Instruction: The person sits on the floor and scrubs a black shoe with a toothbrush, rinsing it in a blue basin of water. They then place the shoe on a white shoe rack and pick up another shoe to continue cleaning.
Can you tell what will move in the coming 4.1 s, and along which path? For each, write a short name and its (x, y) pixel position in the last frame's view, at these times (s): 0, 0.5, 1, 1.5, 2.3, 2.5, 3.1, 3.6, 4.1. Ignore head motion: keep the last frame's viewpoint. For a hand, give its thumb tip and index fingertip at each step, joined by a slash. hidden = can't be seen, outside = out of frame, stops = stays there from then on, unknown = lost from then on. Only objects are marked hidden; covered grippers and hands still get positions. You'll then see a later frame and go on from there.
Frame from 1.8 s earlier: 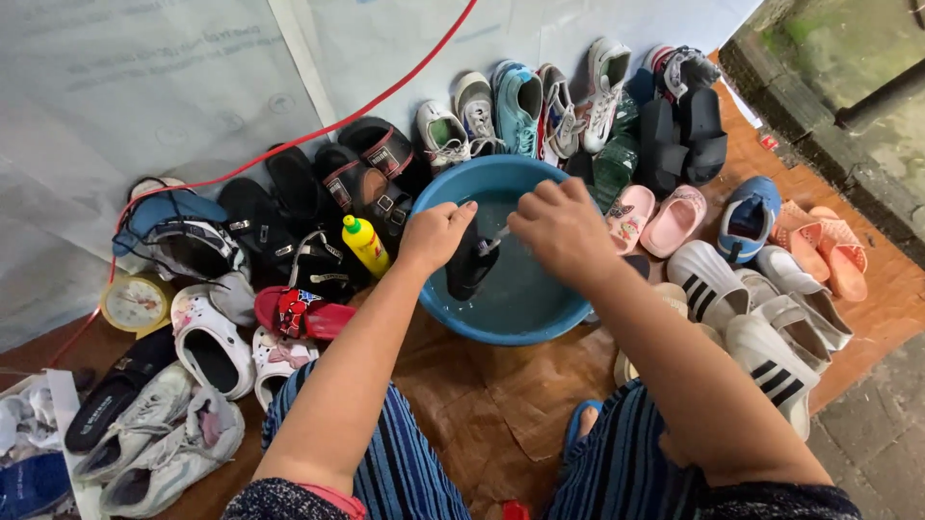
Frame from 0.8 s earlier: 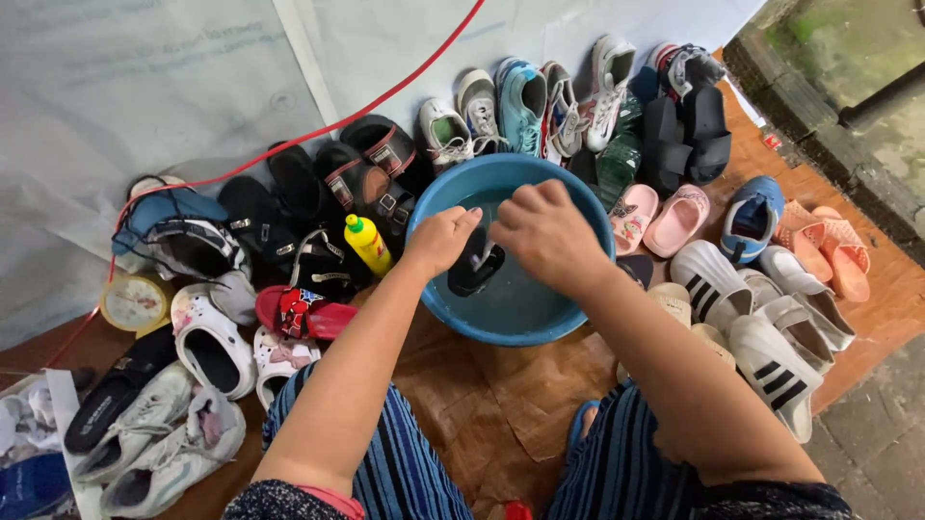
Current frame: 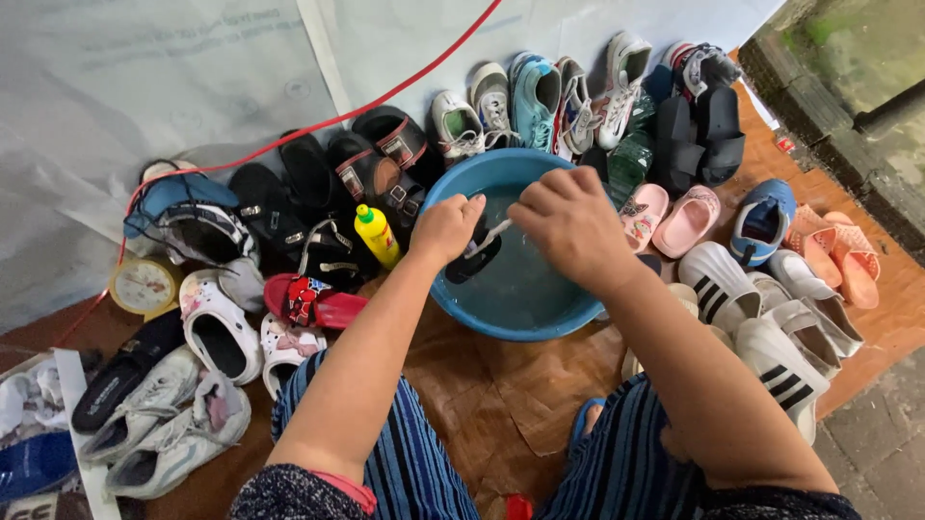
small black shoe: (473, 253) (470, 258) (475, 257) (477, 253) (491, 219) (498, 221) (493, 222) (495, 225) (494, 209)
white and purple toothbrush: (496, 233) (509, 221) (506, 226) (508, 225) (511, 224) (508, 238) (516, 222) (509, 249) (503, 246)
left hand: (480, 196)/(461, 225) (480, 197)/(462, 228) (486, 204)/(464, 229) (497, 206)/(465, 224) (486, 220)/(475, 209) stops
right hand: (507, 209)/(527, 225) (527, 195)/(542, 210) (518, 200)/(528, 208) (531, 200)/(537, 214) (538, 232)/(538, 232) (525, 252)/(528, 249) (542, 230)/(547, 235) (532, 245)/(535, 249) (520, 247)/(524, 248)

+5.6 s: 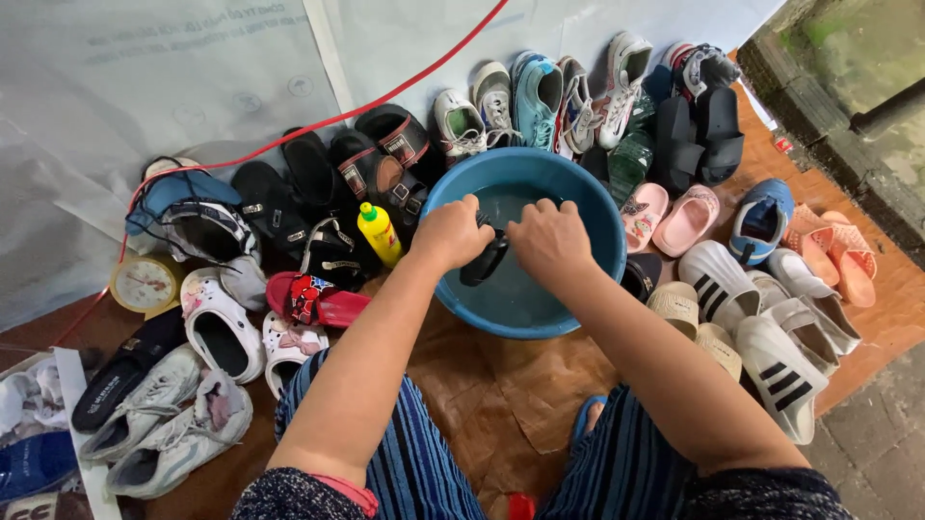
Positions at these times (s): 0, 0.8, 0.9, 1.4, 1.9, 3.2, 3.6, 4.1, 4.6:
small black shoe: (484, 257) (482, 257) (481, 257) (480, 263) (478, 260) (484, 243) (487, 241) (497, 223) (495, 216)
right hand: (532, 231)/(526, 238) (521, 234)/(519, 236) (523, 233)/(521, 236) (525, 238)/(528, 251) (515, 230)/(520, 241) (529, 250)/(535, 255) (536, 241)/(543, 249) (538, 233)/(543, 247) (532, 238)/(537, 259)

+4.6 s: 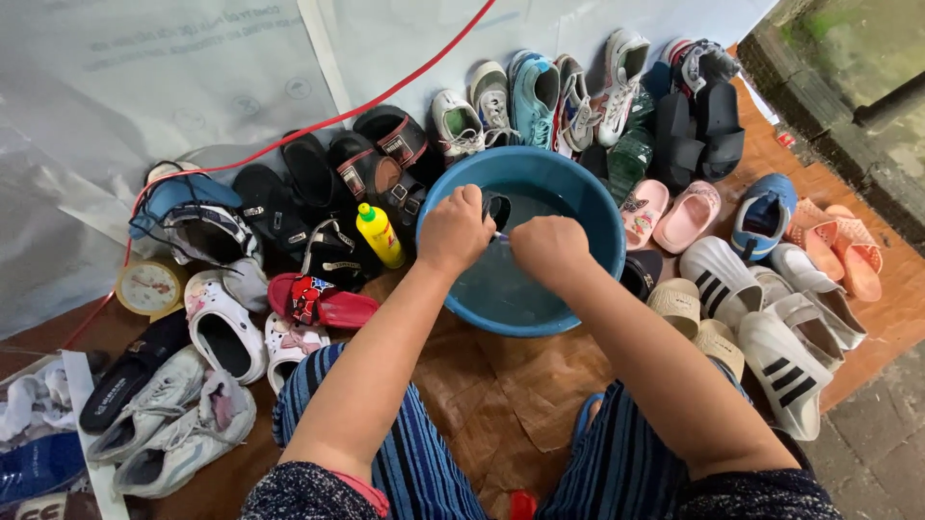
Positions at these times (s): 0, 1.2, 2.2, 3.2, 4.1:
small black shoe: (494, 212) (484, 216) (454, 244) (476, 239) (492, 233)
white and purple toothbrush: (503, 235) (506, 226) (561, 209) (501, 257) (548, 207)
left hand: (483, 213)/(472, 207) (469, 208)/(454, 201) (439, 212)/(426, 210) (456, 205)/(450, 213) (479, 214)/(478, 222)
right hand: (532, 234)/(537, 255) (529, 231)/(531, 238) (585, 218)/(590, 226) (534, 258)/(538, 256) (584, 227)/(584, 229)

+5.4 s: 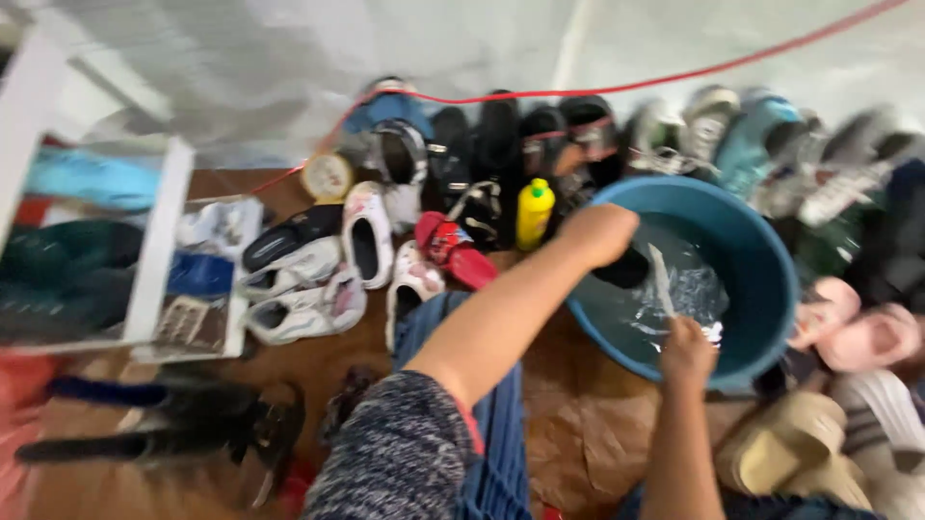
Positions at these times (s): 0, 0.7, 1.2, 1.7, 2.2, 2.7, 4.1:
small black shoe: (622, 266) (600, 263) (599, 267) (599, 262) (580, 264) (575, 266) (581, 259)
white and purple toothbrush: (662, 285) (644, 308) (640, 308) (652, 333) (624, 285) (609, 299) (642, 330)
left hand: (619, 232)/(615, 243) (576, 239)/(578, 230) (564, 233)/(575, 236) (568, 235)/(571, 232) (563, 235)/(549, 230) (547, 231)/(538, 230) (561, 242)/(547, 229)
right hand: (676, 338)/(673, 326) (643, 336)/(644, 328) (637, 336)/(640, 329) (663, 353)/(659, 355) (627, 321)/(626, 309) (611, 329)/(610, 318) (659, 350)/(651, 347)

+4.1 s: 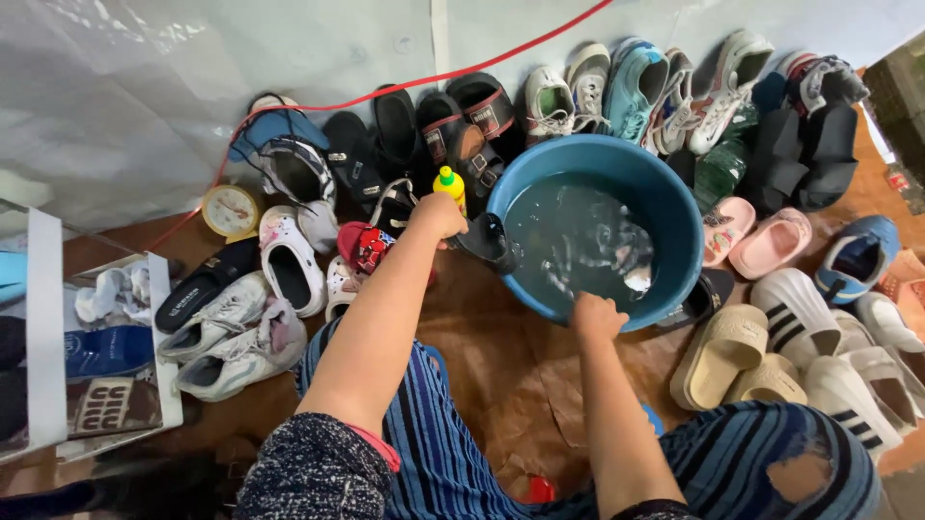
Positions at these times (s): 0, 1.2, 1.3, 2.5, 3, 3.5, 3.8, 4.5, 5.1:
small black shoe: (484, 240) (510, 249) (510, 248) (570, 276) (592, 270) (614, 254) (614, 241) (623, 264) (618, 231)
white and purple toothbrush: (565, 287) (566, 266) (575, 287) (589, 235) (577, 210) (580, 231) (556, 249) stops
left hand: (460, 229)/(445, 218) (476, 227)/(483, 220) (477, 228)/(487, 219) (578, 246)/(586, 228) (553, 224)/(590, 197) (577, 217)/(581, 204) (564, 263)/(560, 240) (546, 292)/(543, 293) (557, 285)/(560, 285)
right hand: (583, 302)/(577, 301) (578, 287)/(576, 283) (587, 303)/(584, 302) (576, 263)/(610, 200) (605, 255)/(614, 208) (629, 235)/(647, 226) (632, 229)/(651, 239) (650, 250)/(671, 257) (647, 219)/(650, 211)

